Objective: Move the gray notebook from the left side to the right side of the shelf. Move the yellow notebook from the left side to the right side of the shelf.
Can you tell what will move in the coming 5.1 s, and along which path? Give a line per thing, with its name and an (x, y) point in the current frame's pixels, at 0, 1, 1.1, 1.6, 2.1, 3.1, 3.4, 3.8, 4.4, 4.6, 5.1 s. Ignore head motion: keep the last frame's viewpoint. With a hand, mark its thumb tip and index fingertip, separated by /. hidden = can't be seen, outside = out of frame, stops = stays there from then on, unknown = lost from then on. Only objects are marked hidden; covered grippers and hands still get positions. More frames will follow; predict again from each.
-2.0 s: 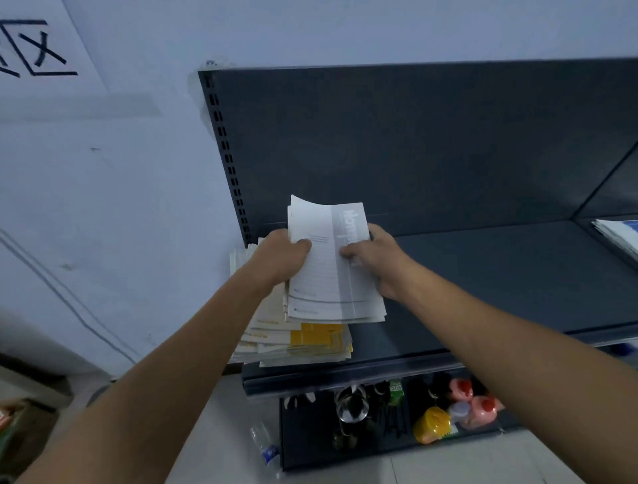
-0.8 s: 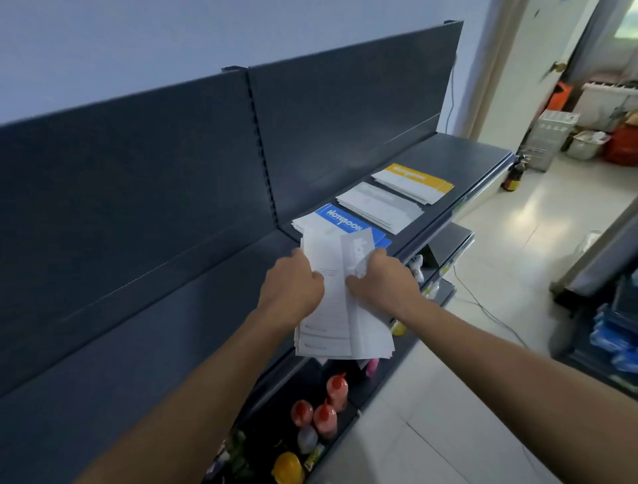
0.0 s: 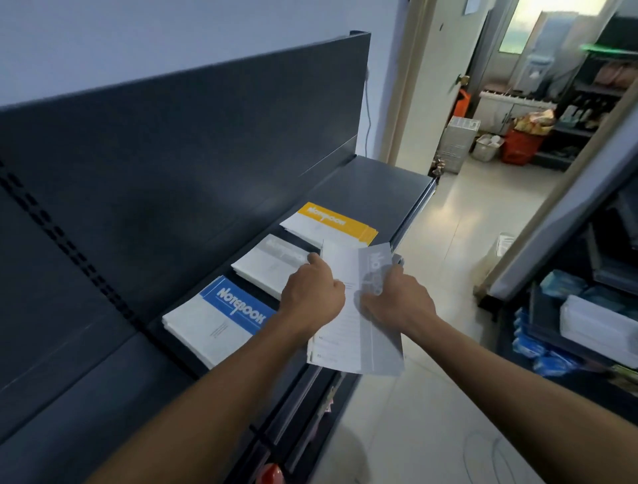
bunch of gray and white notebooks: (356, 307) (436, 210) (430, 205) (400, 183) (374, 183) (377, 187) (375, 188) hidden hidden hidden hidden
left hand: (333, 276)/(316, 264) (410, 201)/(394, 195) (407, 199)/(389, 192) (377, 185)/(366, 181) (354, 193)/(350, 192) (346, 189)/(335, 189) (313, 214)/(301, 218) (250, 333)/(243, 340) outside unknown
right hand: (363, 290)/(384, 281) (436, 206)/(442, 195) (431, 200)/(436, 191) (398, 178)/(397, 169) (367, 184)/(364, 175) (349, 188)/(341, 176) (324, 207)/(311, 199) (264, 306)/(244, 300) outside outside unknown

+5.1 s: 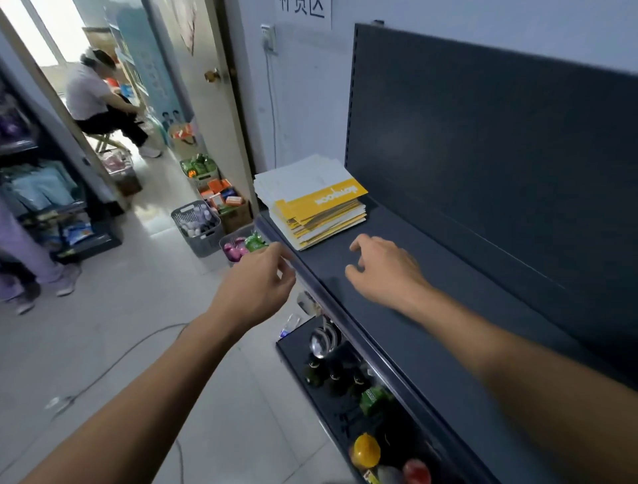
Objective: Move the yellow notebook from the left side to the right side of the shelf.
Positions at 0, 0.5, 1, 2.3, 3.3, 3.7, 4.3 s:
bunch of yellow and white notebooks: (310, 190) (310, 190) (310, 190) (307, 172) (311, 177) (314, 179) (320, 182)
left hand: (292, 265)/(293, 259) (257, 210)/(266, 209) (280, 173)/(286, 172) (304, 158)/(291, 156) (307, 160)/(298, 158) stops
right hand: (347, 262)/(352, 246) (294, 223)/(307, 216) (317, 195)/(338, 196) (310, 172)/(322, 175) (324, 181)/(328, 181) (330, 187)/(331, 187) (338, 192)/(335, 191)

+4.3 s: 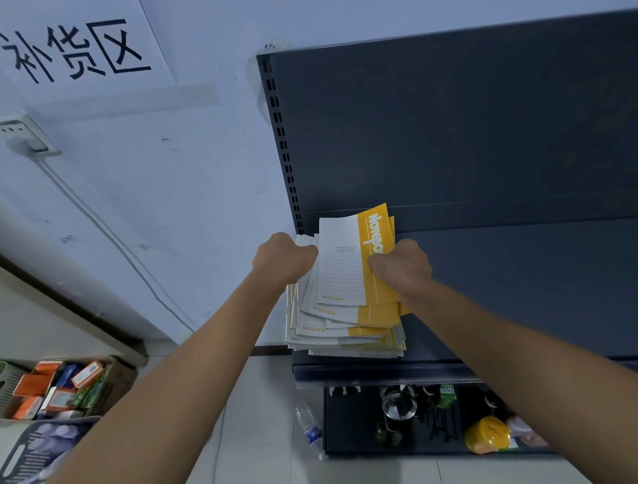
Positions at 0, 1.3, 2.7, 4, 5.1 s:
bunch of yellow and white notebooks: (354, 264) (346, 252) outside outside outside
left hand: (306, 254)/(293, 257) (325, 243)/(312, 236) outside outside outside
right hand: (375, 258)/(382, 260) (364, 248)/(373, 235) outside outside outside

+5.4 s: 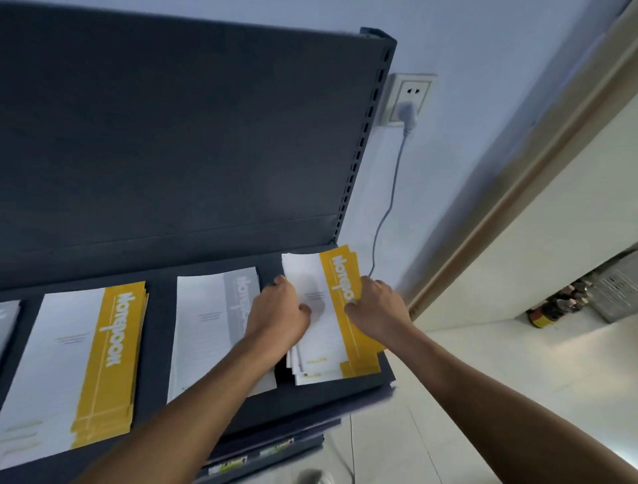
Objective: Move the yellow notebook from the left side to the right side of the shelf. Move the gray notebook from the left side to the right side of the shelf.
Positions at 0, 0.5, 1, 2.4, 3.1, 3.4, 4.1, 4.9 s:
left hand: (299, 299)/(282, 288) (291, 298)/(276, 293) (285, 300)/(275, 286) unknown
right hand: (354, 303)/(359, 297) (337, 294)/(342, 287) (335, 296)/(344, 280) unknown

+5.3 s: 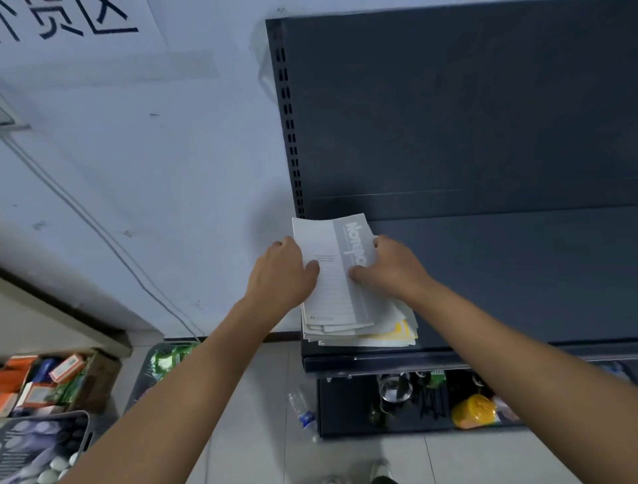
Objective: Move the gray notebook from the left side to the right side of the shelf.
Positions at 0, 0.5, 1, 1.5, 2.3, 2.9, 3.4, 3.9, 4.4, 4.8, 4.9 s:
second bunch of gray and white notebooks: (337, 273) (347, 272) (347, 272) (356, 269) (371, 253) (359, 230) (363, 241) (494, 275) outside outside outside
left hand: (312, 257)/(295, 254) (314, 252)/(303, 262) (313, 251)/(304, 251) (321, 250)/(317, 252) (333, 247)/(321, 235) (331, 213)/(320, 211) (337, 218)/(325, 218) (470, 244)/(451, 222) outside outside outside
right hand: (349, 269)/(364, 252) (351, 270)/(383, 264) (348, 271)/(382, 245) (363, 261)/(374, 250) (387, 240)/(395, 231) (369, 225)/(373, 214) (374, 234)/(374, 229) (503, 264)/(527, 275) outside outside outside

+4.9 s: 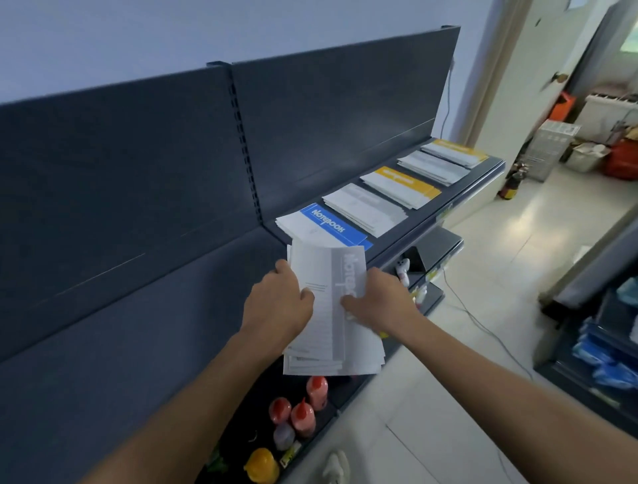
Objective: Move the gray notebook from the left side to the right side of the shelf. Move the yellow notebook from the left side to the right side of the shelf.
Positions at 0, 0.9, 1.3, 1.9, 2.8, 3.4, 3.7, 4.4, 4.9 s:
second bunch of gray and white notebooks: (330, 307) (425, 220) (420, 205) (376, 198) (370, 206) (360, 202) (360, 202) hidden hidden
left hand: (305, 284)/(287, 272) (406, 201)/(391, 195) (400, 192)/(385, 189) (360, 194)/(346, 193) (348, 196)/(337, 197) (307, 231)/(298, 233) (233, 303)/(218, 305) outside outside
right hand: (348, 296)/(362, 298) (436, 213)/(446, 211) (428, 194)/(423, 187) (383, 189)/(382, 183) (368, 184)/(367, 182) (317, 216)/(311, 216) (242, 286)/(230, 284) outside outside

